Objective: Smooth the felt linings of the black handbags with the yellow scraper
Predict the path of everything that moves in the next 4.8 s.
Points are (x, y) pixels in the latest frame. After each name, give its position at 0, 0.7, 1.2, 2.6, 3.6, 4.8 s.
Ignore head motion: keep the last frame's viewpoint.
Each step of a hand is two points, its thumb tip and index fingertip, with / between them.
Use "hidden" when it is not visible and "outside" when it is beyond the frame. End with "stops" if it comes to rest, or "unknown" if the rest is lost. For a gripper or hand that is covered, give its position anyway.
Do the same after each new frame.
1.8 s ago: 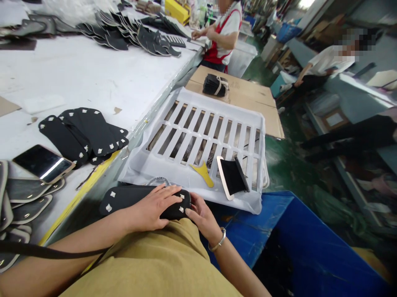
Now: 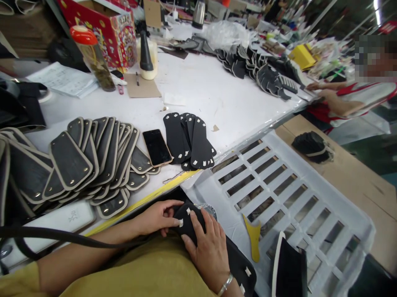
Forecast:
black oblong panel with metal tabs: (214, 246) (205, 243) (214, 254) (217, 246) (209, 247) (210, 245)
black handbag: (174, 231) (177, 245) (195, 264) hidden hidden (187, 247)
left hand: (180, 222)/(183, 205) (182, 217)/(186, 207) (198, 225)/(199, 210) (197, 252)/(212, 226) (192, 256)/(211, 228) (208, 238)/(209, 230)
right hand: (187, 235)/(192, 212) (209, 260)/(208, 235) (240, 274)/(244, 252) (209, 260)/(219, 233) (204, 265)/(217, 233) (215, 234)/(214, 236)

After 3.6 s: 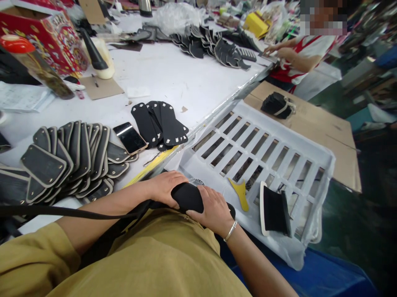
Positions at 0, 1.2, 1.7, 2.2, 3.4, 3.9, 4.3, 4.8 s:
black oblong panel with metal tabs: (191, 198) (192, 198) (201, 199) (198, 199) (190, 198) (186, 196) (187, 197) (197, 206)
black handbag: hidden (173, 204) (179, 203) (184, 203) (178, 215) (174, 215) (177, 217) (192, 227)
left hand: (178, 208)/(190, 185) (188, 191)/(190, 187) (186, 208)/(192, 188) (190, 196)/(190, 190) (184, 204)/(188, 184) (183, 200)/(188, 185) (174, 200)/(181, 176) (171, 194)/(174, 177)
right hand: (189, 212)/(196, 187) (193, 187)/(196, 192) unknown

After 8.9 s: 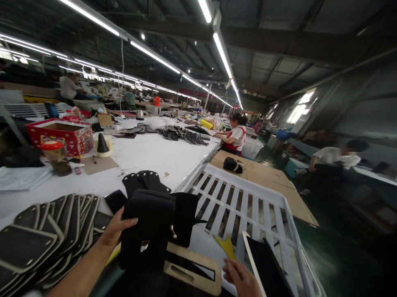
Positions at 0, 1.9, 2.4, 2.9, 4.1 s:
black oblong panel with metal tabs: (152, 196) (133, 211) (125, 268) (161, 272) (180, 249)
black handbag: (152, 231) (115, 264) outside outside (170, 283)
left hand: (139, 218)/(141, 201) (112, 239)/(109, 201) (172, 292)/(190, 240) outside/(224, 269) (148, 228)/(150, 218)

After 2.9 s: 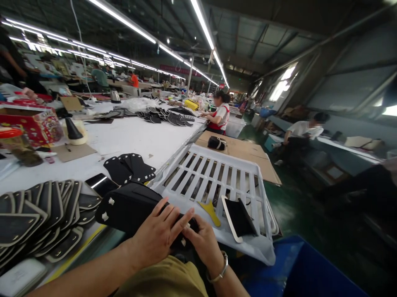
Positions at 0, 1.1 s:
black oblong panel with metal tabs: (143, 219) (157, 202)
black handbag: (177, 246) (150, 224)
left hand: (177, 237)/(193, 210) (125, 188)/(128, 182)
right hand: (182, 227)/(182, 219) (179, 218)/(178, 196)

